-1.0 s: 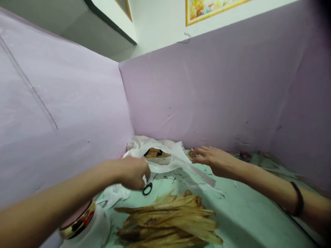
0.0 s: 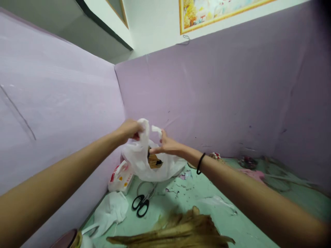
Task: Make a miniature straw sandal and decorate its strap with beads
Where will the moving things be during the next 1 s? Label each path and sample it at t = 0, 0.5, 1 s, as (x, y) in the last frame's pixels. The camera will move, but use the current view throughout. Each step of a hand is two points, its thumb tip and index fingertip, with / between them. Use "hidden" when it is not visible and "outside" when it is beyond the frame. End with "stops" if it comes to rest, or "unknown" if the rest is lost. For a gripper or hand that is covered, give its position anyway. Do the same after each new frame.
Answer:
left hand: (145, 133)/(146, 135) (157, 138)/(156, 139) (154, 124)/(154, 126)

